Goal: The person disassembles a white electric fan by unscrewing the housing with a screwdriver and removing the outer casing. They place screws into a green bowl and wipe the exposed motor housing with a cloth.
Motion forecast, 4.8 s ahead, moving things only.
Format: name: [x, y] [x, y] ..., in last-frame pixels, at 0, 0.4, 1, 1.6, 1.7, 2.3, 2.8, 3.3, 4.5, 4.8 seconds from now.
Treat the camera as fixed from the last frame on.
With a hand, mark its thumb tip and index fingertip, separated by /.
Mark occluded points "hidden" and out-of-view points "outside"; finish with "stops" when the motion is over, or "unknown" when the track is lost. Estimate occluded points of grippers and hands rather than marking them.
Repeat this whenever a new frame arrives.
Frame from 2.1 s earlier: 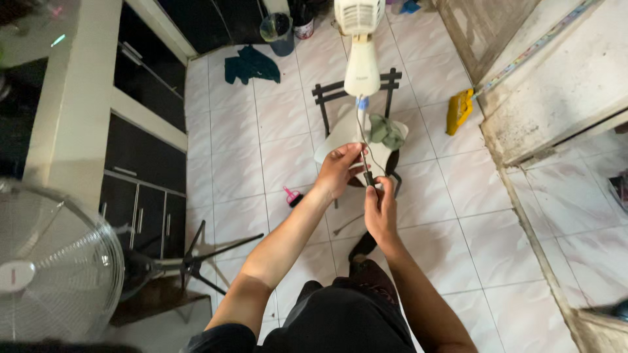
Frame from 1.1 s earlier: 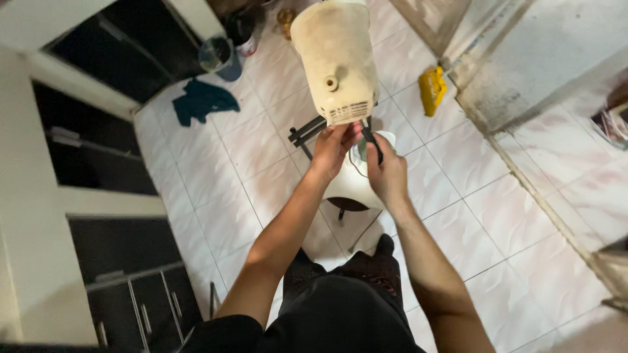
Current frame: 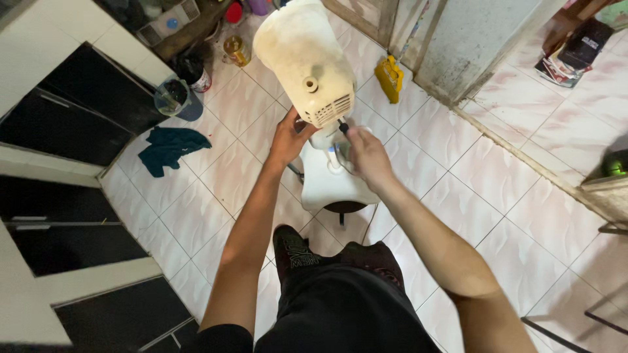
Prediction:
black-handled screwdriver: [345, 129] [350, 130] [345, 144] [352, 137] [345, 136] [352, 136] [350, 144] [342, 140] [338, 139] [348, 141]
right hand: [349, 134]/[350, 128] [358, 140]/[355, 128] [350, 143]/[352, 141] [354, 138]/[348, 145] [351, 141]/[349, 141] [349, 139]/[353, 140] [349, 147]/[359, 142] [341, 150]/[350, 144] [342, 149]/[347, 144] [355, 136]/[350, 142]

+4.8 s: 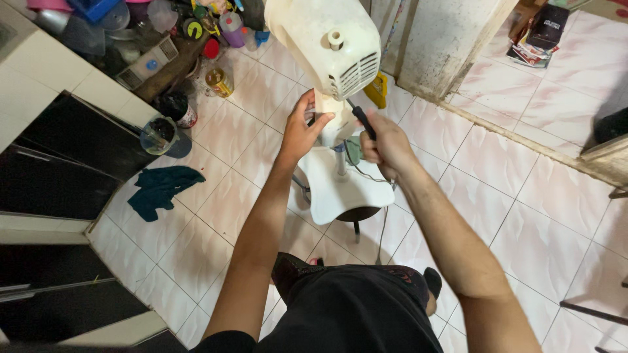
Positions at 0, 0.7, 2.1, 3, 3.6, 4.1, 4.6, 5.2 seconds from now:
black-handled screwdriver: [363, 120] [362, 110] [363, 120] [356, 110] [356, 109] stops
right hand: [371, 112]/[365, 121] [367, 123]/[372, 116] [365, 120]/[364, 116] [359, 121]/[368, 105] [362, 121]/[365, 104] [353, 120]/[362, 112] [363, 106]/[357, 118] [358, 104]/[358, 115]

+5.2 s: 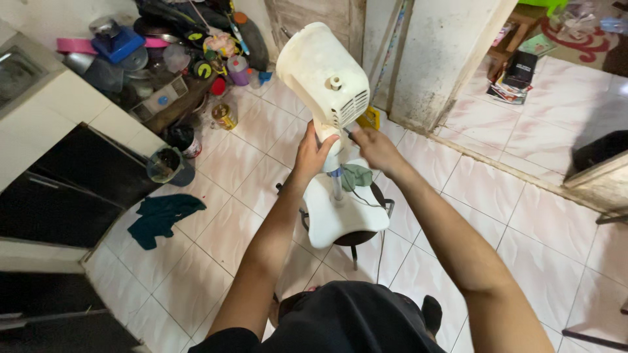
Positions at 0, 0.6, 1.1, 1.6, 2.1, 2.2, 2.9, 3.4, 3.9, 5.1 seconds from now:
black-handled screwdriver: [351, 135] [353, 134] [349, 137] [364, 147] [348, 147] [348, 145] [348, 145] [346, 150] [353, 155] [364, 165]
left hand: [336, 137]/[321, 116] [337, 137]/[321, 116] [336, 137]/[319, 117] [336, 140]/[321, 117] [335, 140]/[322, 117] [334, 141]/[322, 116] [336, 143]/[321, 118] [336, 145]/[322, 119] [334, 148]/[321, 121] [337, 161]/[320, 130]
right hand: [358, 131]/[358, 141] [359, 131]/[356, 138] [354, 130]/[353, 150] [364, 150]/[368, 155] [348, 150]/[351, 149] [346, 150]/[353, 150] [350, 152]/[356, 145] [340, 159]/[350, 155] [355, 158]/[356, 165] [367, 163]/[367, 167]

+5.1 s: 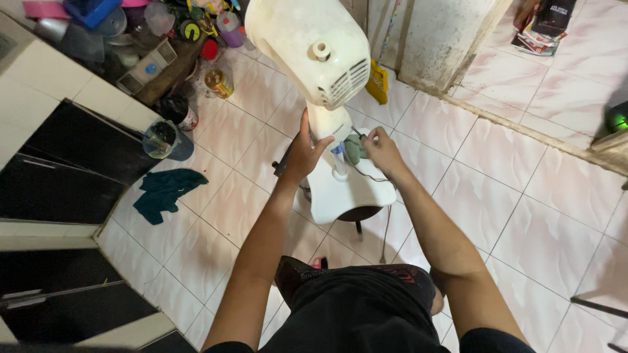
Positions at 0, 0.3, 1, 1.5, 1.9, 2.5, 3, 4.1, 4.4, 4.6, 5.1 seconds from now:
black-handled screwdriver: [363, 137] [360, 137] [365, 143] [348, 169] [342, 164] [339, 162] [343, 165] [338, 161] [340, 167] [348, 171] [350, 168]
white electric stand fan: [329, 120] [329, 120] [329, 121] [333, 121] [336, 124] [337, 121] [337, 123] [336, 126] [336, 131] [338, 126] [342, 117]
left hand: [332, 138]/[311, 104] [331, 139]/[311, 105] [331, 139]/[309, 103] [321, 144]/[312, 124] [322, 148]/[316, 129] [321, 146]/[317, 127] [323, 148]/[319, 128] [321, 147]/[315, 129] [321, 149]/[315, 132] [322, 150]/[321, 132] [353, 122]/[348, 94]
right hand: [366, 135]/[367, 140] [364, 137]/[366, 142] [365, 130]/[369, 149] [349, 172]/[352, 175] [337, 169]/[347, 170] [339, 167]/[345, 164] [337, 173]/[347, 166] [343, 156]/[343, 173] [341, 166]/[347, 177] [351, 156]/[349, 176] [350, 156]/[346, 175]

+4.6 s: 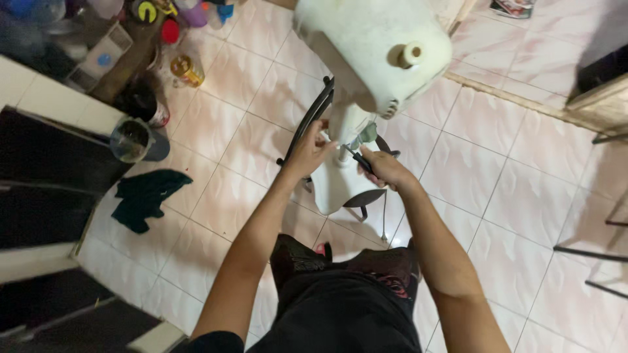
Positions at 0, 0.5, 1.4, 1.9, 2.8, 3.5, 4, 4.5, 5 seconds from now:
black-handled screwdriver: [361, 161] [365, 158] [374, 141] [356, 145] [364, 165] [357, 174] stops
white electric stand fan: [349, 116] [357, 107] [346, 99] [331, 97] [343, 126] [351, 117] [356, 108] [354, 113] [352, 116]
left hand: [336, 144]/[330, 123] [370, 111]/[360, 81] [367, 99]/[352, 78] [348, 96]/[333, 72] [327, 112]/[346, 77] [327, 143]/[345, 100] stops
right hand: [364, 144]/[363, 165] [365, 146]/[361, 165] [382, 156]/[378, 140] [364, 159]/[362, 141] [361, 160]/[363, 172] [358, 182]/[365, 170] [353, 177]/[360, 174] [351, 174]/[358, 175] [355, 171]/[354, 182]

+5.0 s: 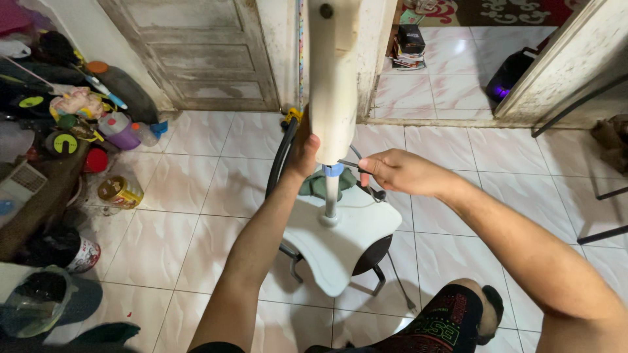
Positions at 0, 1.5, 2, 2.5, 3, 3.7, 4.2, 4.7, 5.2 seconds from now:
black-handled screwdriver: [361, 168] [369, 141] [370, 143] [374, 142] [377, 148] [367, 142] [370, 138] [373, 143] [360, 132]
white electric stand fan: [334, 103] [325, 102] [325, 104] [324, 105] [321, 107] [320, 104] stops
left hand: [314, 138]/[319, 99] [324, 142]/[312, 110] [327, 148]/[303, 103] [328, 149]/[313, 116] [324, 155]/[307, 117] [321, 154]/[302, 113] [326, 153]/[306, 114] [323, 152]/[305, 113] [327, 146]/[313, 117]
right hand: [364, 163]/[366, 185] [377, 157]/[381, 138] [375, 145]/[385, 132] [392, 160]/[364, 145] [383, 162]/[373, 139] [391, 167]/[377, 142] [380, 152]/[384, 132] [369, 132]/[372, 149] [362, 137]/[370, 137]

